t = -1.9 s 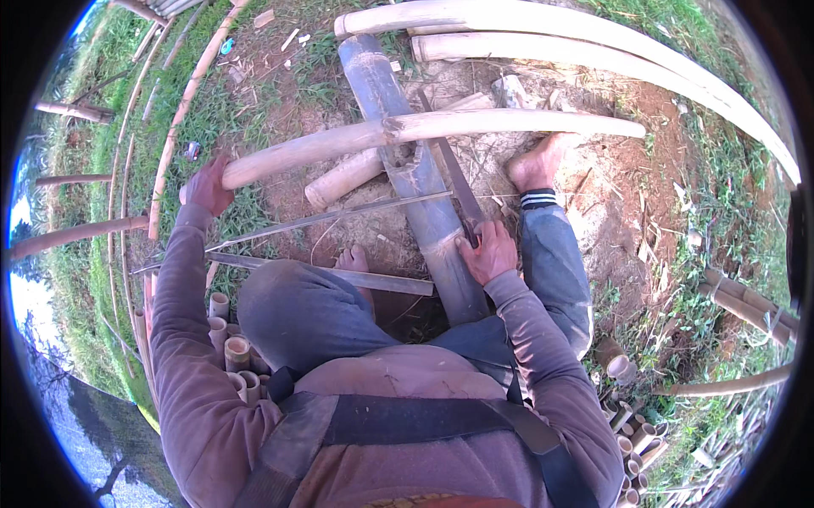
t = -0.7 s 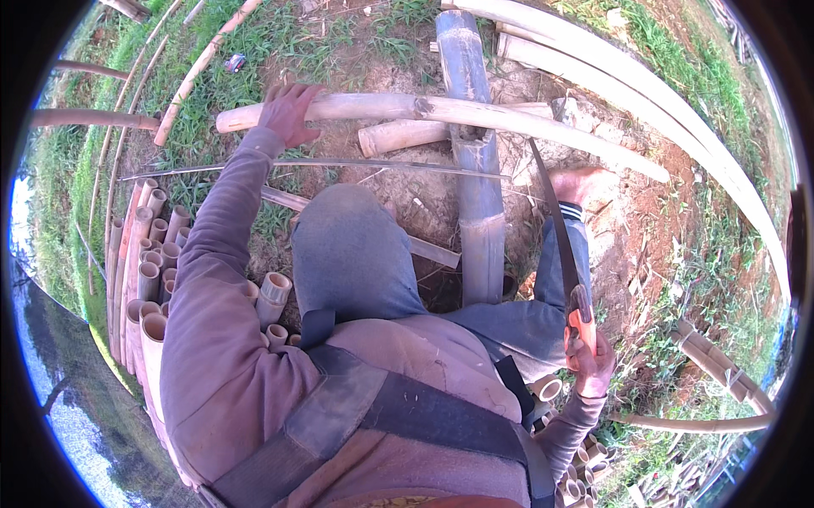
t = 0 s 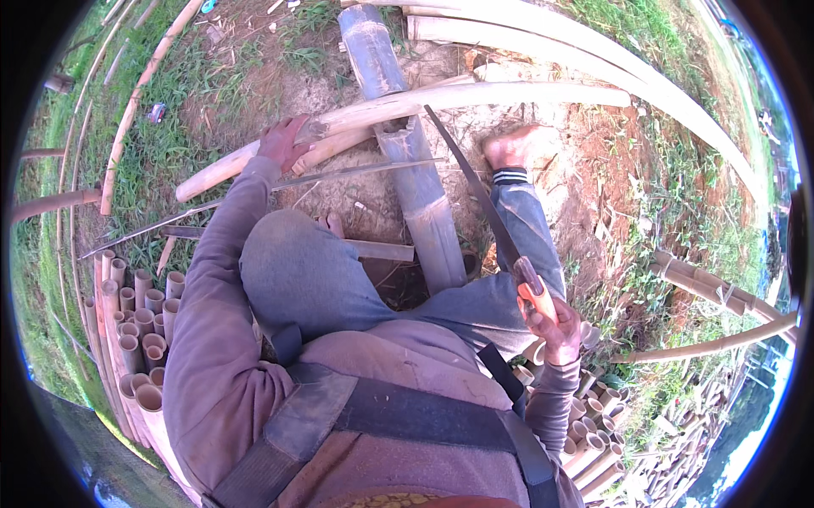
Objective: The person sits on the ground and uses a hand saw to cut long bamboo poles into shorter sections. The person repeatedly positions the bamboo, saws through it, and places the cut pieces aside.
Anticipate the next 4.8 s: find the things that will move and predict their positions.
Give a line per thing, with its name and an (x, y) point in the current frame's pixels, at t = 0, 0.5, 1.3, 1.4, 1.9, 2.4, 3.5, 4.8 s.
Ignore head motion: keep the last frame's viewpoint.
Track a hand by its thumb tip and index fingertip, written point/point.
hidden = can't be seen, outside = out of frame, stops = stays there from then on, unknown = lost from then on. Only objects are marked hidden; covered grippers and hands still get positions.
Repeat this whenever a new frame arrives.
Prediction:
hand saw with orange handle: (507, 244) (484, 183) (469, 178) (467, 175) (474, 164) (474, 166) (484, 197) (466, 127)
long pale bamboo pole: (401, 104) (330, 121) (327, 124) (329, 123) (345, 118) (357, 117) (362, 116) (353, 116)
left hand: (308, 147)/(305, 115) (236, 183)/(225, 154) (272, 159)/(274, 128) (272, 159)/(275, 128) (315, 144)/(315, 105) (347, 131)/(346, 107) stops
right hand: (535, 316)/(531, 305) (496, 267)/(489, 257) (466, 246)/(474, 241) (467, 242)/(474, 239) (482, 226)/(489, 220) (486, 229)/(506, 209) (494, 271)/(516, 247) (475, 174)/(491, 157)

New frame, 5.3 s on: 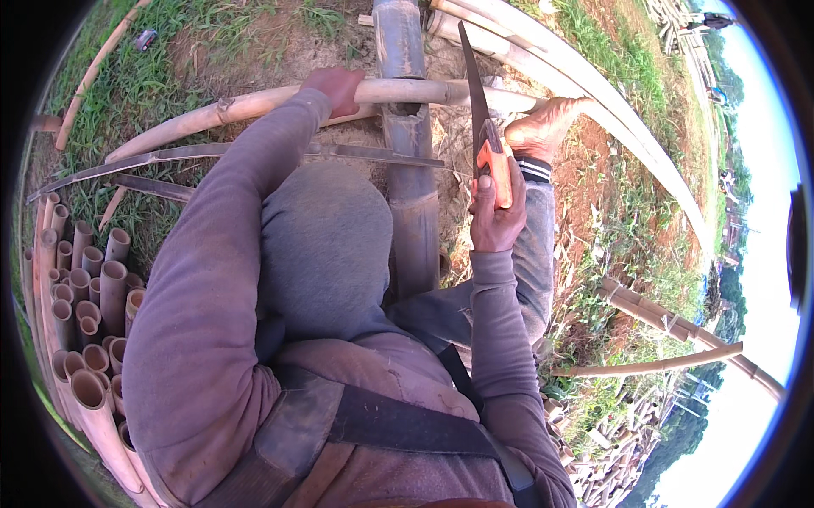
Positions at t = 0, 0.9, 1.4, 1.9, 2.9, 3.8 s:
hand saw with orange handle: (482, 124) (487, 180) (488, 184) (486, 191) (489, 208) (481, 130)
right hand: (483, 183)/(506, 163) (498, 249)/(511, 228) (499, 257)/(515, 235) (497, 261)/(510, 240) (496, 277)/(515, 255) (494, 186)/(509, 172)

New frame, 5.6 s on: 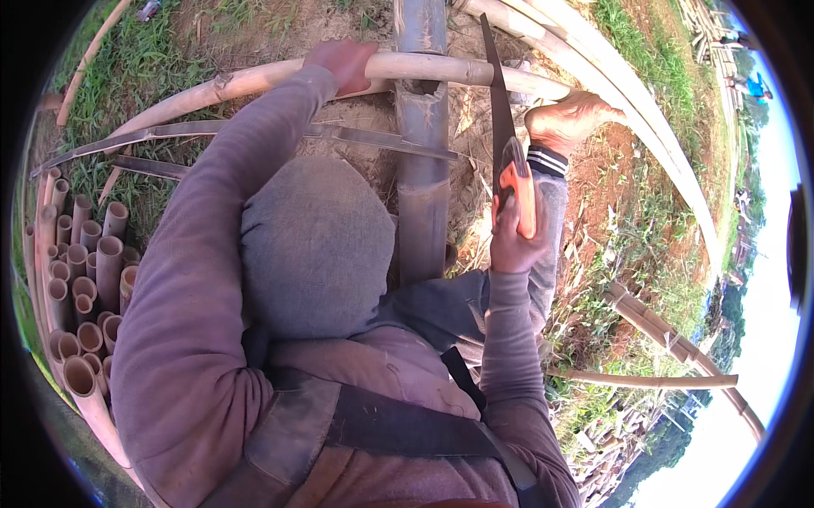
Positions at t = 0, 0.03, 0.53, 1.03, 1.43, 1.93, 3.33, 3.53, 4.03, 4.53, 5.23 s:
hand saw with orange handle: (504, 131) (503, 107) (503, 101) (504, 106) (508, 192) (497, 106) (501, 165) (499, 82) (498, 79) (495, 101) (543, 171)
long pale bamboo pole: (362, 66) (364, 64) (364, 59) (364, 61) (363, 62) (364, 62) (366, 65) (368, 62) (361, 57) (354, 61) (297, 75)
left hand: (362, 79)/(371, 53) (362, 79)/(370, 52) (363, 73)/(368, 50) (362, 75)/(368, 53) (360, 76)/(366, 52) (364, 76)/(366, 53) (374, 79)/(371, 57) (380, 78)/(375, 54) (370, 80)/(374, 55) (365, 82)/(369, 62) (363, 89)/(359, 54)
right hand: (509, 198)/(526, 182) (511, 174)/(526, 160) (519, 171)/(531, 156) (524, 175)/(536, 158) (514, 247)/(534, 227) (500, 170)/(518, 155) (504, 224)/(524, 206) (504, 138)/(521, 125) (504, 141)/(523, 126) (501, 161)/(520, 145) (524, 213)/(549, 201)

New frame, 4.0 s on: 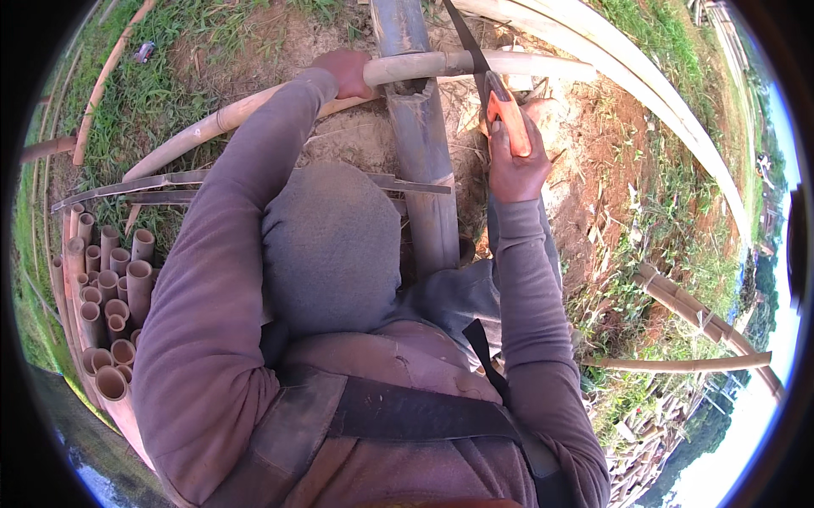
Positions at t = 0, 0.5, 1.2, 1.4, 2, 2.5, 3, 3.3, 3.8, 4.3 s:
hand saw with orange handle: (485, 76) (485, 99) (550, 163) (562, 151) (540, 136) stops
long pale bamboo pole: (360, 74) (354, 78) (300, 99) (303, 96) (303, 96) (311, 50) outside (268, 53) (310, 74) (308, 74)
flat bamboo measuring slat: (172, 197) (172, 197) (172, 197) (172, 197) (172, 197) (252, 201) (337, 228) (328, 206) (390, 187) (254, 85)
left hand: (365, 96)/(367, 71) (361, 99)/(363, 79) (358, 106)/(349, 73) (311, 177)/(312, 152) (284, 182)/(276, 158) (280, 73)/(269, 38) unknown
right hand: (499, 138)/(517, 120) (499, 159)/(516, 140) (535, 210)/(559, 194) (549, 213)/(565, 190) (397, 227)/(388, 202) (373, 220)/(368, 198) (465, 245)/(487, 235) (594, 231)/(600, 226) (642, 228)/(645, 221) (593, 135)/(598, 111)

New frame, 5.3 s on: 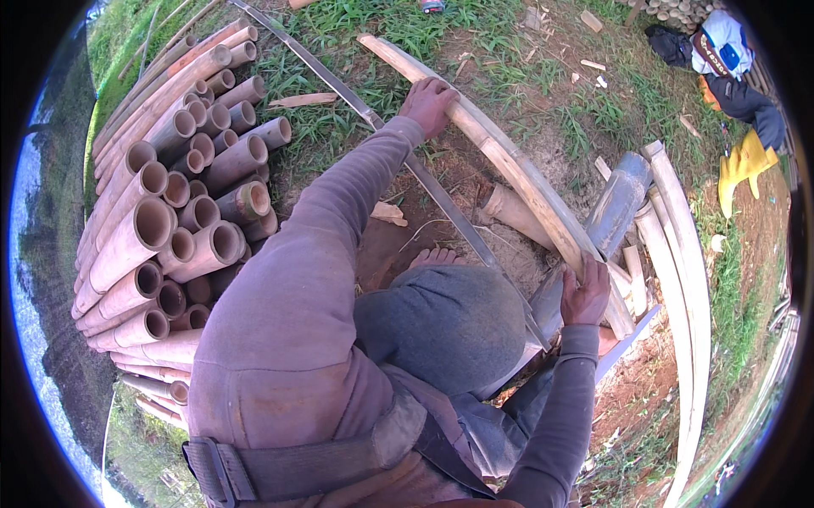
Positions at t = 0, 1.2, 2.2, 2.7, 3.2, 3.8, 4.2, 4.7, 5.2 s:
hand saw with orange handle: (618, 352) (602, 359) (598, 361) (609, 425) (585, 383) (589, 374) (614, 354) (617, 353) (594, 371)
long pale bamboo pole: (511, 150) (532, 208) (540, 212) (548, 216) (540, 211) (540, 211) (547, 215) (537, 208) (534, 207)
flat bamboo measuring slat: (502, 159) (539, 204) (559, 221) (566, 228) (551, 219) (548, 217) (524, 238) (503, 266) (503, 266)
left hand: (442, 115)/(453, 97) (541, 231)/(567, 218) (537, 226)/(561, 211) (543, 227)/(567, 213) (545, 230)/(566, 218) (543, 234)/(566, 220) (513, 243)/(533, 227) (535, 226)/(556, 207) (545, 233)/(562, 215)
right hand: (567, 272)/(583, 251) (565, 382)/(571, 387) (565, 383)/(558, 393) (549, 451)/(558, 451) (535, 416)/(544, 419) (550, 406)/(553, 407) (568, 384)/(588, 382) (575, 383)/(600, 381) (549, 410)/(574, 410)

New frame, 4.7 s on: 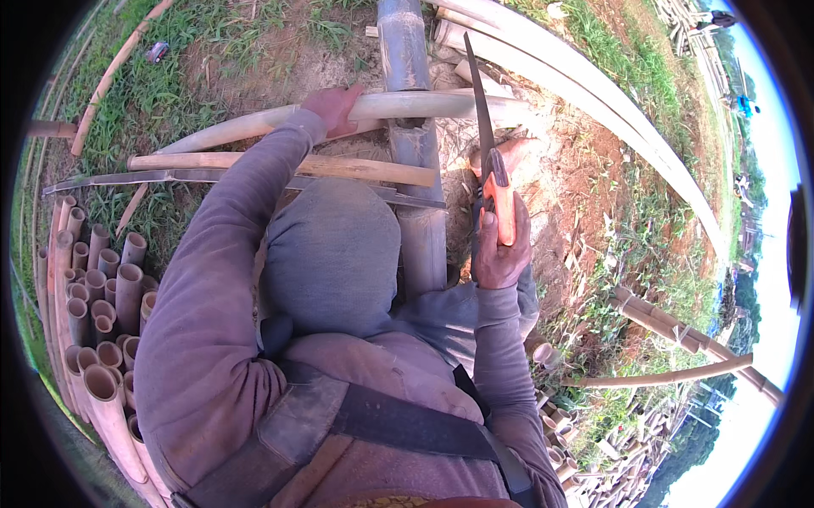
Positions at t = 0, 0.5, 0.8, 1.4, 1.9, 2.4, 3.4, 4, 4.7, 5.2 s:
hand saw with orange handle: (488, 150) (488, 185) (487, 125) (485, 125) (483, 127) (484, 110) (485, 110) (481, 96) (495, 190) (496, 194)
right hand: (487, 209)/(514, 189) (488, 252)/(514, 233) (488, 184)/(509, 169) (492, 184)/(506, 173) (492, 185)/(507, 176) (495, 173)/(507, 163) (504, 169)/(512, 161) (500, 140)/(505, 133) (512, 247)/(520, 232) (515, 248)/(523, 234)

